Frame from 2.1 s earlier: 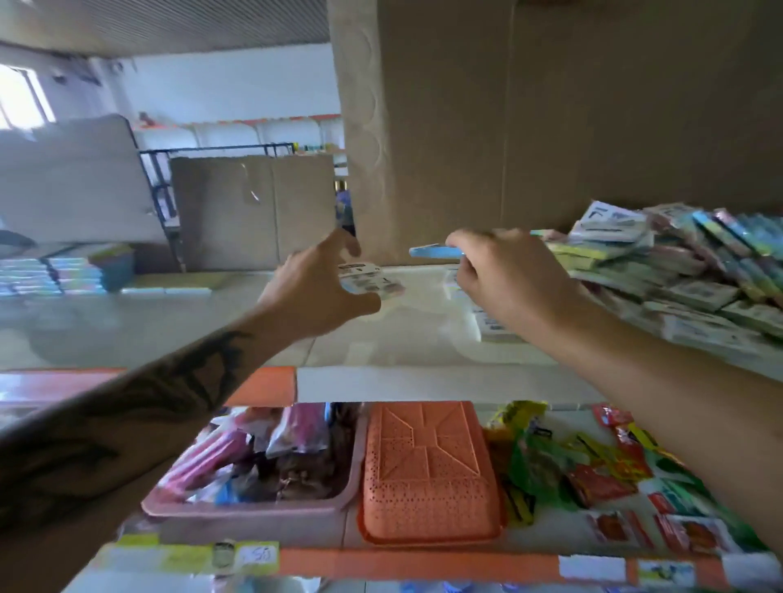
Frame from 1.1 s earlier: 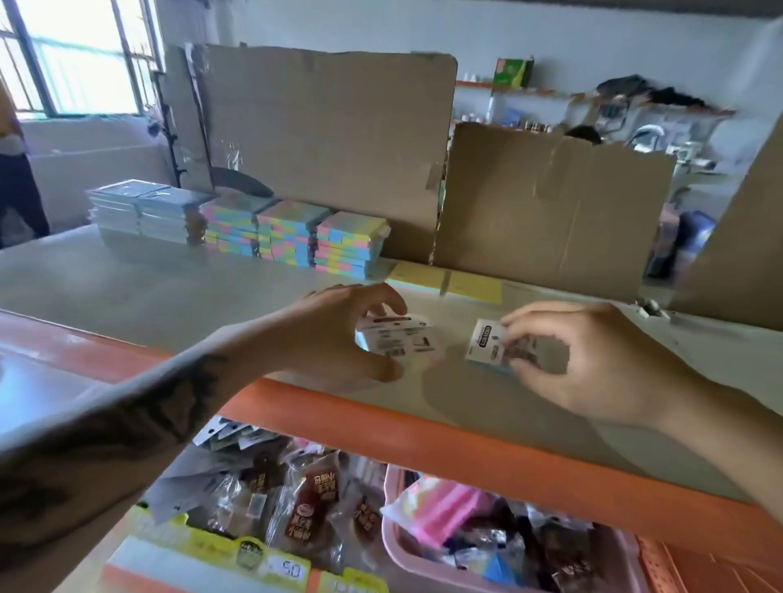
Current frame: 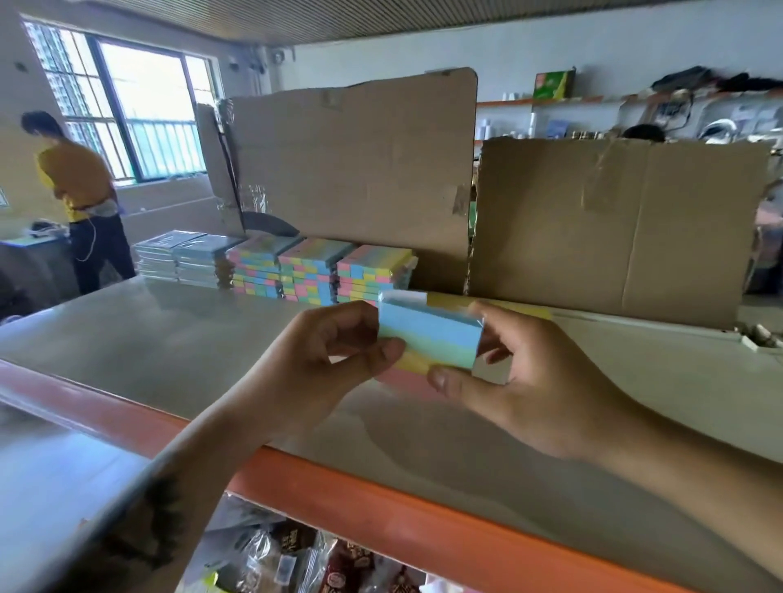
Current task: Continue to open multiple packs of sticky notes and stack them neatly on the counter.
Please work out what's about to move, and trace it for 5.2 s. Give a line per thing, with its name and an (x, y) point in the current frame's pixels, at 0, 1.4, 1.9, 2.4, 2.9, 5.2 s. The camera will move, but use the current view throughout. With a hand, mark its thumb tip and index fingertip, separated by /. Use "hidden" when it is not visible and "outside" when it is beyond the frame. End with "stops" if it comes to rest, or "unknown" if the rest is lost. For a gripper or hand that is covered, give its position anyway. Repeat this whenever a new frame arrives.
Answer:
pastel rainbow sticky note pack: (426, 342) (371, 241) (371, 255) (377, 252) stops
pastel rainbow sticky note pack: hidden (548, 407) (548, 407) (538, 398) (498, 386) hidden
left hand: (399, 350)/(394, 349) (342, 407)/(343, 339) (342, 406)/(341, 338) (342, 404)/(347, 346) (433, 409)/(432, 349) (309, 291)/(320, 233)
right hand: (429, 375)/(434, 344) (341, 267)/(370, 239) (351, 272)/(376, 246) (492, 444)/(492, 379) (478, 363)/(472, 370) (372, 426)/(367, 367)

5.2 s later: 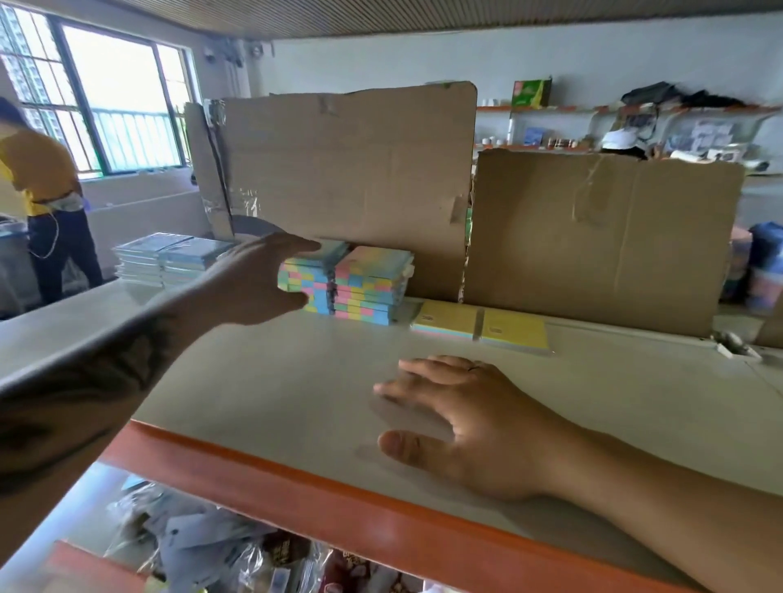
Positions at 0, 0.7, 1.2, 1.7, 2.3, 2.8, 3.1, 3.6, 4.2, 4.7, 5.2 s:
yellow sticky note pack: hidden hidden hidden hidden outside outside outside (595, 406) (402, 386) (410, 362) (450, 296)
pastel rainbow sticky note pack: hidden hidden hidden hidden outside outside outside outside (489, 410) stops
left hand: (307, 300)/(318, 241) (319, 314)/(324, 241) (450, 376)/(437, 299) outside outside outside outside (585, 462)/(571, 374) (384, 413)/(390, 356) (398, 375)/(374, 387) (414, 293)/(422, 298)
right hand: (387, 441)/(372, 379) (384, 439)/(373, 377) (491, 420)/(471, 354) outside outside outside outside (764, 420)/(756, 403) (460, 392)/(446, 366) (425, 363)/(429, 349) (459, 340)/(470, 299)

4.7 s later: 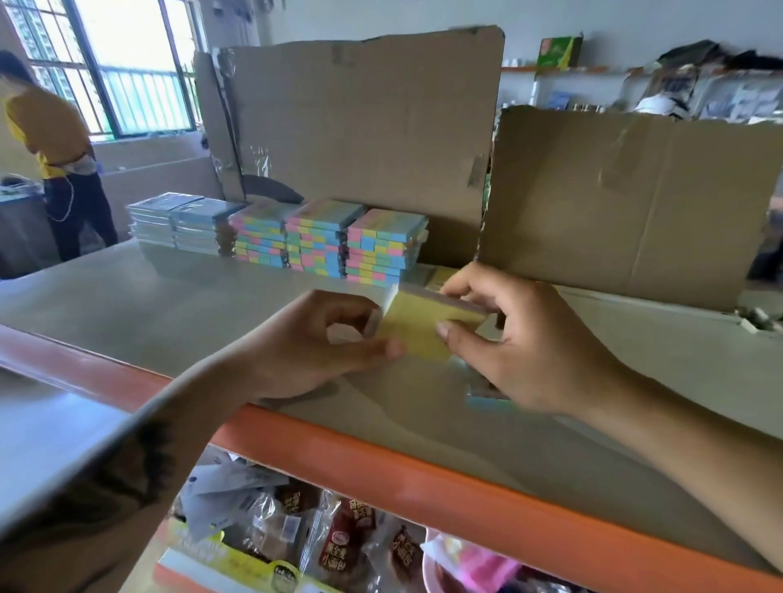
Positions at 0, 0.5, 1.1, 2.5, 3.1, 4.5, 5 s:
yellow sticky note pack: (422, 324) (459, 259) (504, 278) (530, 289) stops
pastel rainbow sticky note pack: (486, 386) (486, 386) (486, 386) (518, 350) (479, 312) hidden hidden
left hand: (410, 335)/(386, 348) (430, 251)/(438, 258) (498, 286)/(485, 309) (485, 329)/(455, 351) (452, 317)/(442, 308) unknown
right hand: (438, 325)/(443, 311) (474, 300)/(487, 260) (513, 338)/(510, 266) (503, 398)/(483, 348) (477, 334)/(479, 306) (252, 318)/(293, 276) (241, 325)/(283, 289)

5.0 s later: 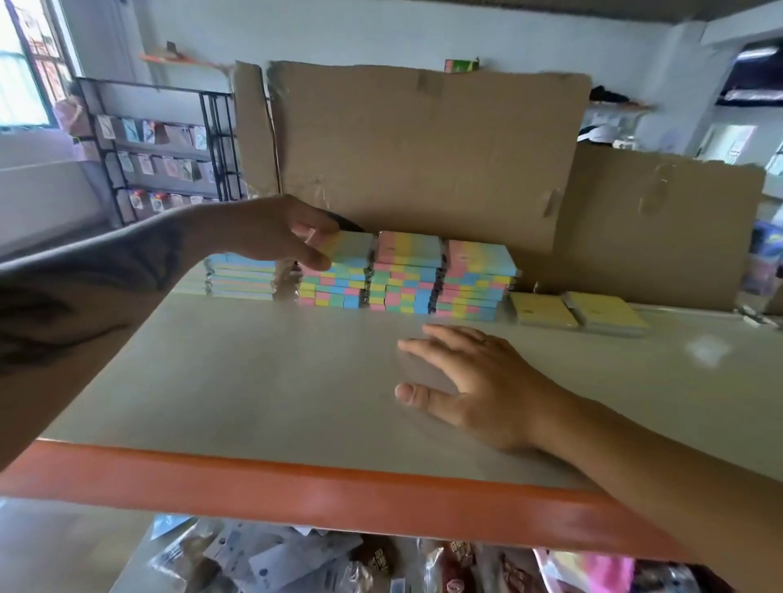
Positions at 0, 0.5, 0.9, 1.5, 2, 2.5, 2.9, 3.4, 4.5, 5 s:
pastel rainbow sticky note pack: hidden (340, 244) (359, 247) stops
yellow sticky note pack: hidden hidden hidden outside outside outside outside outside (578, 416) (596, 391)
pink, blue and yellow striped sticky note pack: hidden hidden hidden outside outside outside outside outside (711, 410) (702, 413)
right hand: (401, 387)/(398, 335) (403, 387)/(402, 333) (497, 401)/(477, 342) outside outside outside outside outside (729, 437)/(715, 429) (604, 418)/(588, 367)

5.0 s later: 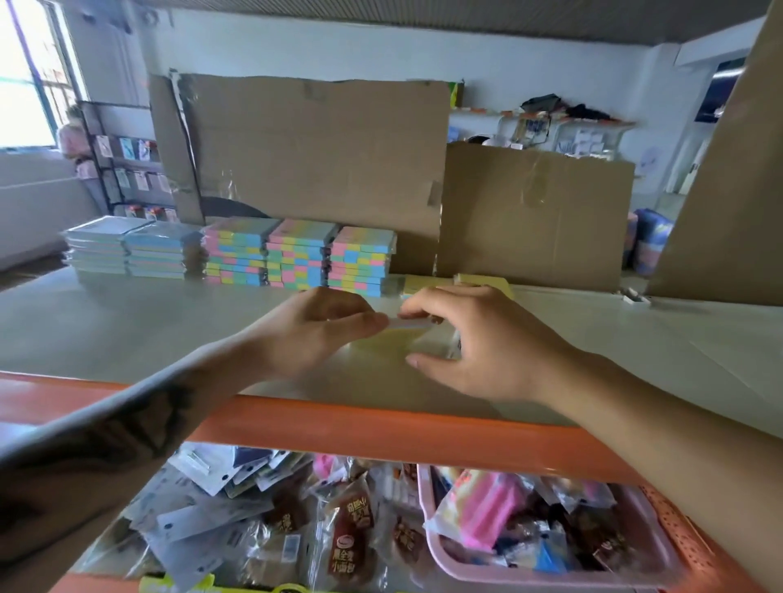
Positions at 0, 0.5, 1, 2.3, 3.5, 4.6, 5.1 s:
yellow sticky note pack: (398, 333) (386, 286) (399, 298) (429, 269) (427, 281) stops
pink, blue and yellow striped sticky note pack: (494, 353) (479, 353) (479, 353) (479, 353) (444, 340) (383, 315) (356, 222)
left hand: (386, 315)/(376, 339) (372, 320)/(371, 303) (392, 273)/(398, 285) (390, 373)/(380, 322) (395, 376)/(390, 310) (391, 359)/(365, 271) (355, 256)/(348, 212)
right hand: (409, 357)/(403, 316) (418, 292)/(425, 292) (415, 307)/(426, 256) (425, 290)/(426, 259) (416, 365)/(406, 318) (379, 303)/(382, 304) (389, 361)/(380, 315)

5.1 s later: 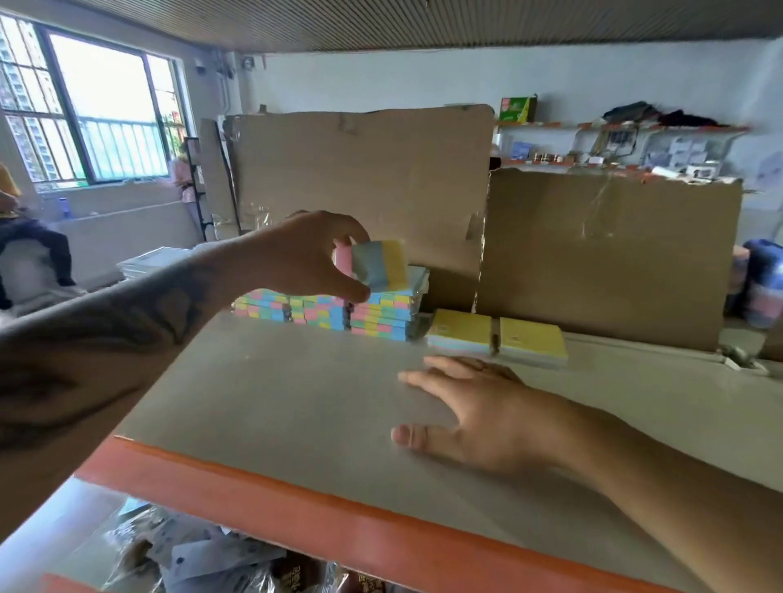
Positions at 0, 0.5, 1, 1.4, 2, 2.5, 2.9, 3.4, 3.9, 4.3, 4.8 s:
pink, blue and yellow striped sticky note pack: (372, 265) (390, 272) (398, 269) stops
multicolor sticky note pack with barcode label: hidden hidden hidden hidden outside outside outside outside outside (620, 397) (349, 381)
white sticky note pack: hidden hidden hidden hidden outside outside outside outside outside outside (461, 419)
left hand: (367, 303)/(368, 252) (386, 304)/(400, 250) (409, 321)/(407, 267) (404, 316)/(404, 262) (613, 405)/(573, 341) outside outside outside outside (668, 457)/(632, 383) (352, 422)/(359, 355)
right hand: (389, 435)/(396, 369) (393, 440)/(396, 364) (392, 441)/(396, 366) (394, 441)/(397, 366) (718, 472)/(686, 389) outside outside outside outside outside (461, 419)/(467, 395)

